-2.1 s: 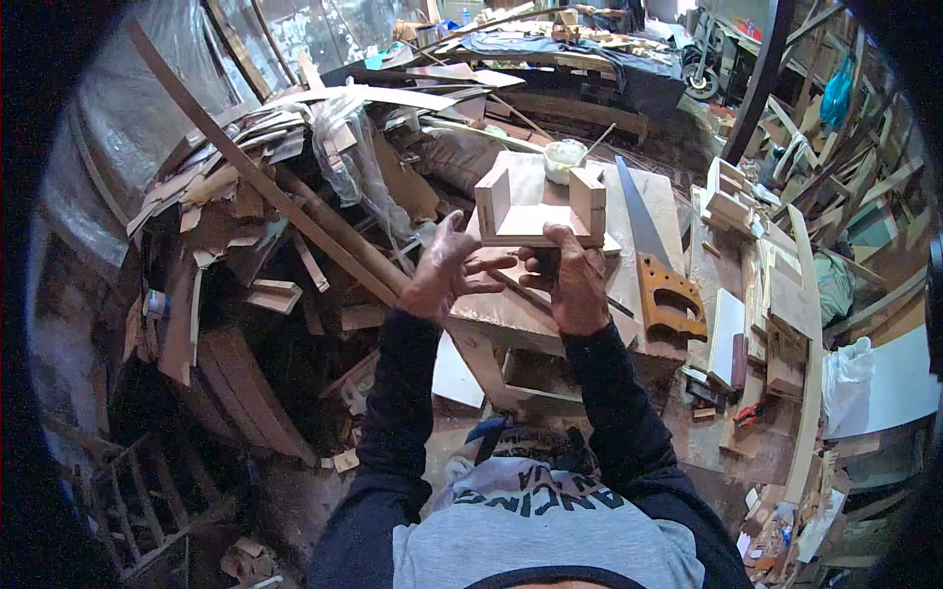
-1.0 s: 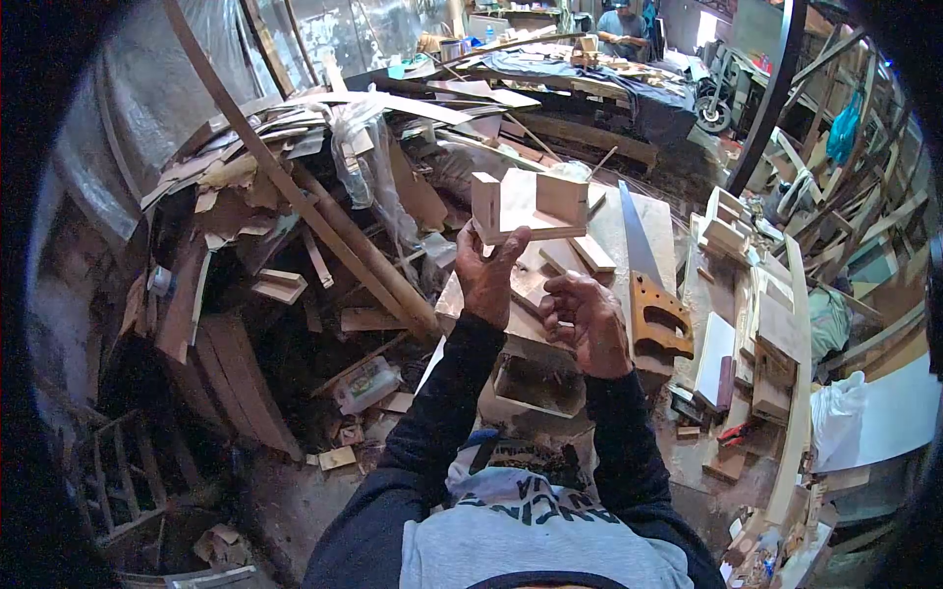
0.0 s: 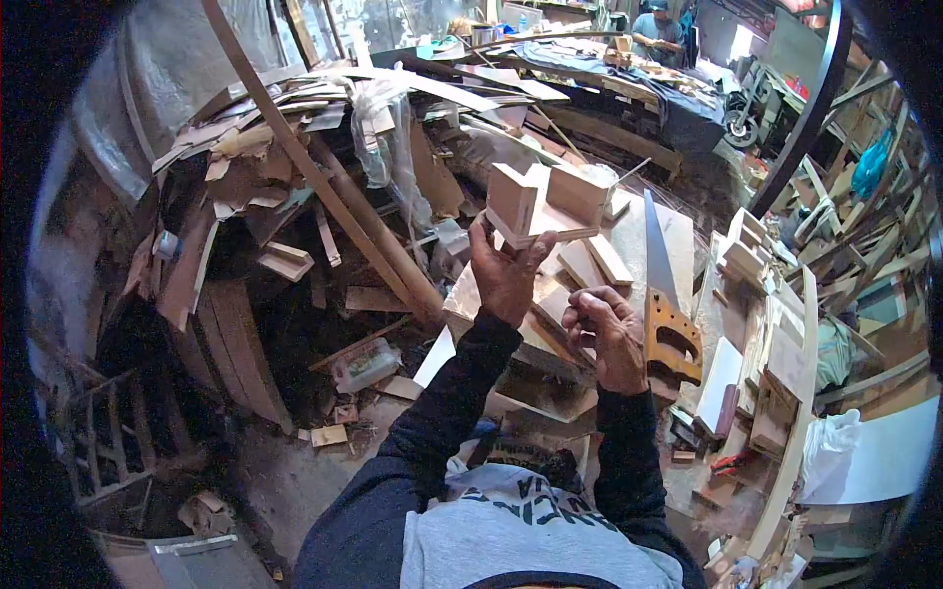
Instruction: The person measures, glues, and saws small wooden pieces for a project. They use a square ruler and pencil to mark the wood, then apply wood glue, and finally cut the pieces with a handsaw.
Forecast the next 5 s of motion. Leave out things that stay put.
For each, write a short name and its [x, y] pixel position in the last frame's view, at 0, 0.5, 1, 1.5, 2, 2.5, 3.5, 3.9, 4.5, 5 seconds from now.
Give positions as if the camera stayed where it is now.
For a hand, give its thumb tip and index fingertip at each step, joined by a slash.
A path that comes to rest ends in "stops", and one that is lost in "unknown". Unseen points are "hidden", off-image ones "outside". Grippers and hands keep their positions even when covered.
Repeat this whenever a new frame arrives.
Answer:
U-shaped plywood assembly: [548, 206] [548, 214] [529, 197] [485, 198] [491, 205] [504, 199] stops
left hand: [549, 234]/[510, 210] [527, 236]/[513, 209] [495, 209]/[505, 220] [465, 198]/[475, 193] [473, 202]/[485, 189] [485, 202]/[492, 198] [491, 206]/[499, 207] [487, 210]/[495, 208] stops
right hand: [587, 294]/[576, 301] [572, 266]/[563, 264] [531, 222]/[521, 227] [477, 259]/[482, 259] [513, 259]/[516, 258] [573, 249]/[575, 247] [605, 220]/[613, 200] [613, 217]/[627, 212] [617, 217]/[631, 219] [636, 223]/[627, 225]

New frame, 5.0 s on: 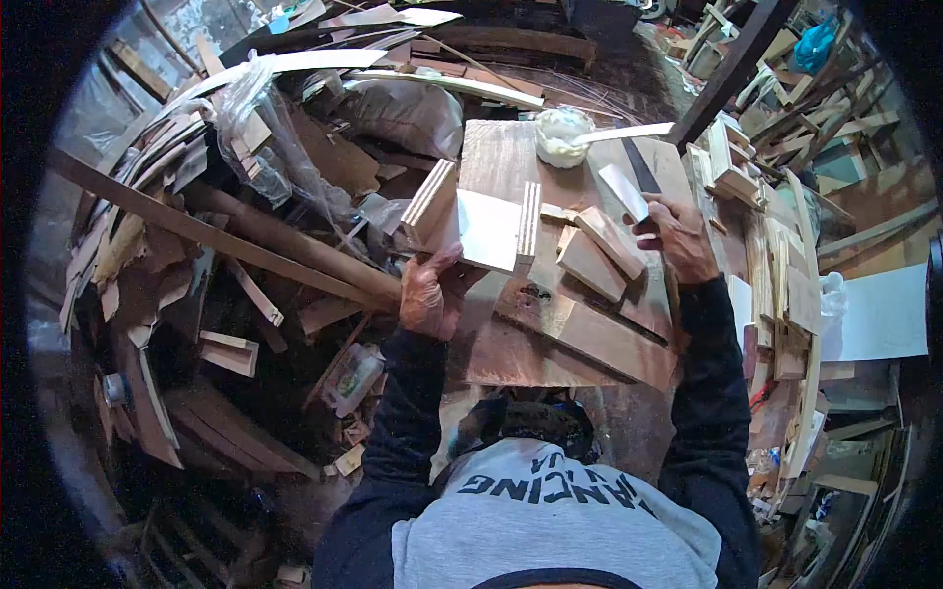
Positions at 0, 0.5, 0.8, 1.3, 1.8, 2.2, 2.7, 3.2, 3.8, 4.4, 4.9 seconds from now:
U-shaped plywood assembly: [476, 224] [498, 246] [503, 252] [506, 252] [500, 256] [495, 256] [477, 209] [477, 213] [479, 216] [493, 210] [493, 210]
small flat wooden strip: [623, 193] [554, 199] [540, 206] [538, 210] [536, 213] [541, 205] [583, 205] [588, 201] [618, 200] [578, 248] [523, 258]
left hand: [451, 248]/[464, 238] [466, 256]/[473, 229] [476, 258]/[480, 230] [478, 258]/[483, 232] [477, 263]/[481, 241] [475, 265]/[478, 241] [463, 222]/[466, 212] [463, 231]/[466, 237] [482, 240]/[484, 250] [429, 259]/[400, 223] [435, 281]/[419, 257]
right hand: [652, 202]/[635, 201] [595, 205]/[577, 201] [579, 211]/[564, 209] [579, 216]/[563, 211] [576, 220]/[564, 217] [582, 218]/[572, 210] [621, 219]/[608, 212] [624, 213]/[609, 202] [653, 204]/[638, 202] [615, 246]/[600, 235] [562, 252]/[568, 245]

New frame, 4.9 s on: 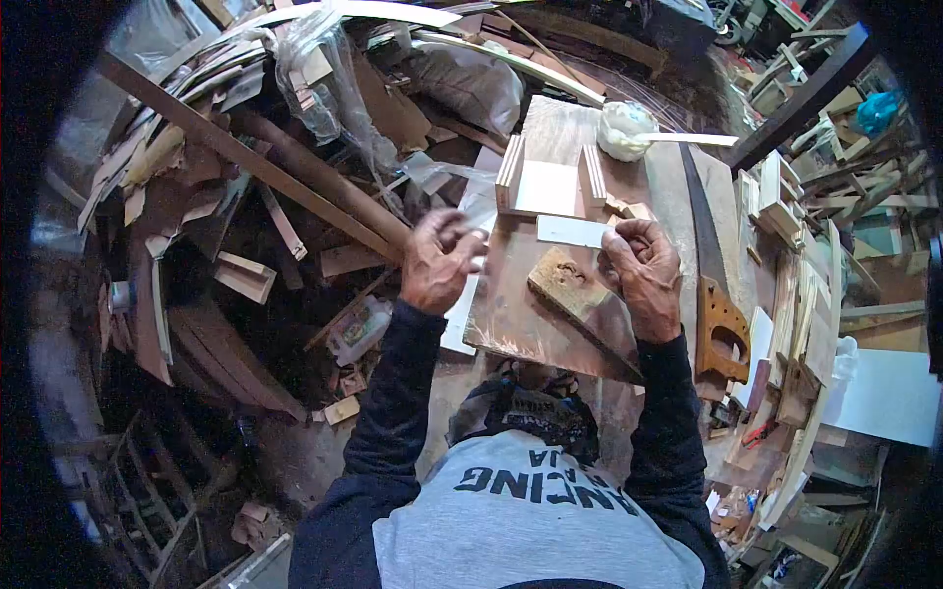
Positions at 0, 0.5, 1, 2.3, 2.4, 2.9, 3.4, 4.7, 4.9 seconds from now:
small flat wooden strip: [572, 231] [553, 225] [552, 220] [570, 206] [576, 194] [585, 134] [564, 134] [562, 141] [562, 142]
left hand: [476, 238]/[464, 212] [526, 221]/[525, 221] [530, 224]/[529, 226] [538, 207]/[539, 209] [544, 197]/[541, 192] [568, 130]/[568, 115] [548, 124]/[552, 120] [547, 130]/[557, 124] [551, 134]/[552, 122]
right hand: [610, 235]/[616, 231] [592, 246]/[590, 232] [592, 248]/[591, 224] [614, 219]/[614, 217] [620, 202]/[619, 195] [622, 143]/[621, 124] [667, 222]/[667, 202] [674, 241]/[670, 227] [675, 239]/[672, 225]

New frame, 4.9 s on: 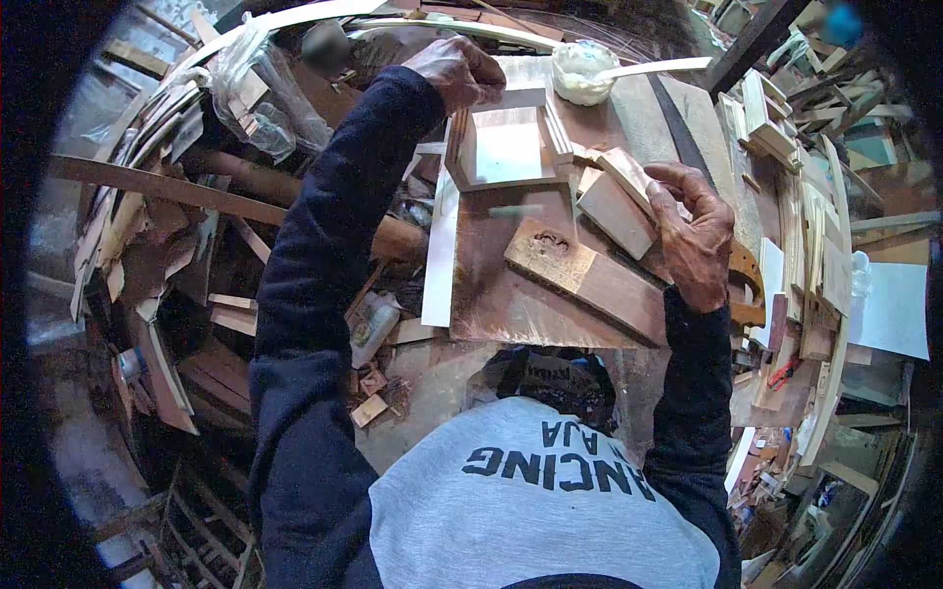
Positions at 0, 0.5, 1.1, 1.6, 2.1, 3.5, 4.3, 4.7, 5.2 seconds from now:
small flat wooden strip: [510, 100] [511, 99] [511, 99] [500, 51] [495, 51] [513, 84] [472, 50] [485, 63] [508, 86]
dark pencil: [637, 269] [637, 269] [660, 270] [665, 271] [660, 263] [710, 211] [694, 181] [687, 185] [654, 170]
left hand: [494, 95]/[494, 81] [497, 92]/[496, 83] [495, 95]/[497, 85] [490, 59]/[483, 48] [486, 54]/[485, 43] [507, 78]/[498, 39] [446, 41]/[476, 41] [479, 56]/[477, 44] [498, 78]/[504, 45]
right hand: [658, 185]/[652, 169] [725, 178]/[725, 188] [683, 287]/[686, 275] [682, 287]/[687, 272] [682, 280]/[688, 271] [705, 254]/[711, 221] [727, 220]/[706, 215] [712, 216]/[702, 203] [696, 195]/[687, 179]

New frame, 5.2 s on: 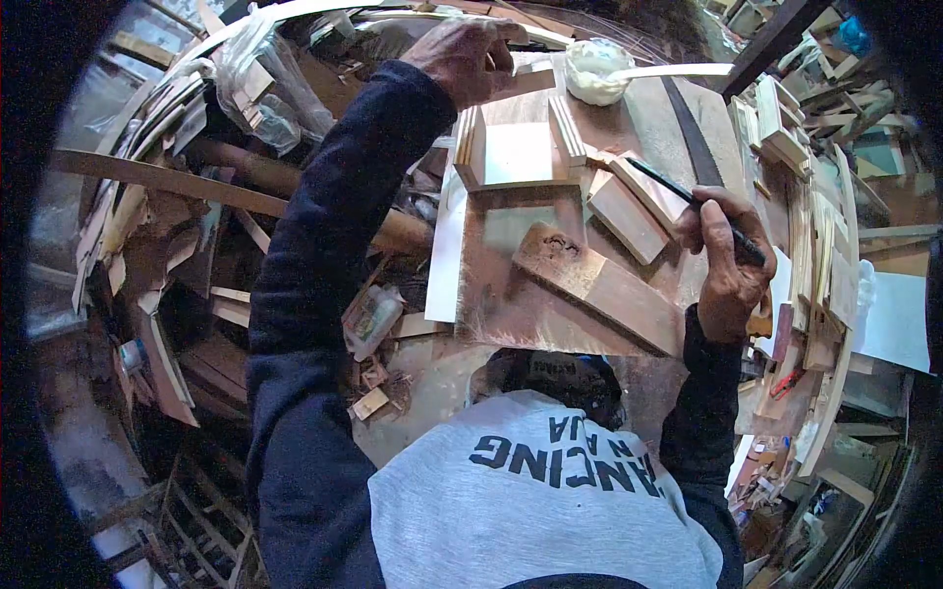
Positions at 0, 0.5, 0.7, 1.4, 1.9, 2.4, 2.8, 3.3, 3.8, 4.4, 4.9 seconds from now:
dark pencil: [690, 200] [663, 168] [660, 163] [628, 140] [615, 134] [607, 131] stops
left hand: [511, 75]/[517, 41] [520, 76]/[517, 35] [519, 78]/[518, 34] [517, 82]/[525, 36] [515, 79]/[524, 36] [511, 84]/[523, 41] [516, 83]/[528, 53] [513, 80]/[518, 77] stops
right hand: [714, 207]/[704, 190] [677, 172]/[665, 152] [671, 156]/[658, 141] [626, 140]/[619, 123] [614, 136]/[605, 116] [606, 132]/[597, 113] [599, 129]/[593, 115] stops

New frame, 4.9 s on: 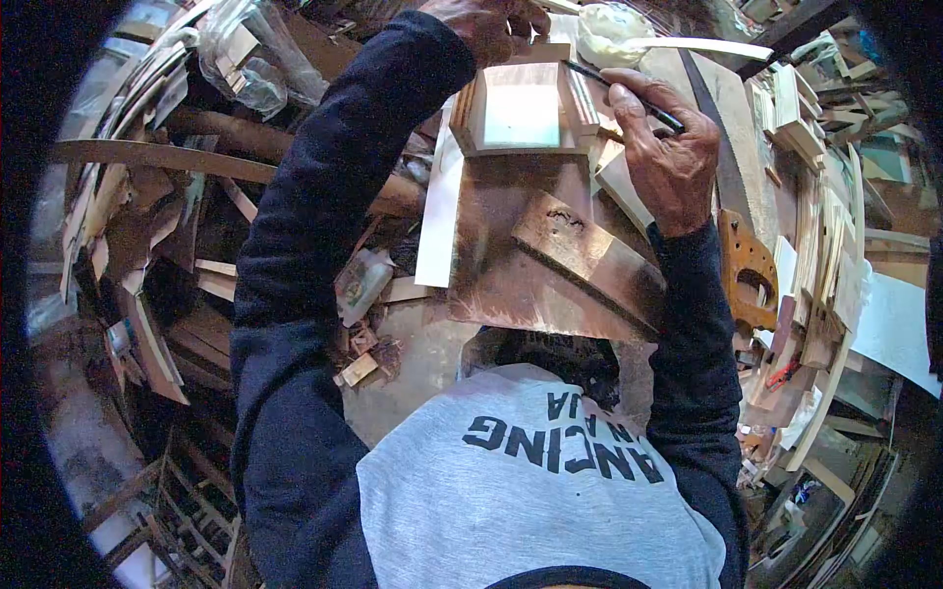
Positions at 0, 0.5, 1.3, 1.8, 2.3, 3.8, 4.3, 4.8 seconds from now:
small flat wooden strip: [533, 53] [534, 53] [534, 52] [563, 42] [599, 138] [688, 305] stops
dark pencil: [625, 94] [622, 95] [653, 107] [720, 164] [739, 185] [757, 368] [775, 391] [788, 407]
metal square ruler: hidden hidden hidden hidden hidden [754, 346] [779, 374] [761, 372]
left hand: [520, 38]/[527, 34] [525, 42]/[524, 36] [523, 37]/[524, 35] [560, 31]/[567, 1] [597, 135]/[609, 120] [675, 320]/[695, 294] stops
right hand: [624, 93]/[613, 79] [622, 93]/[611, 81] [657, 105]/[645, 90] [730, 168]/[724, 151] [753, 212]/[746, 185] [745, 369]/[761, 357] [776, 378]/[783, 375] [792, 391]/[781, 393]

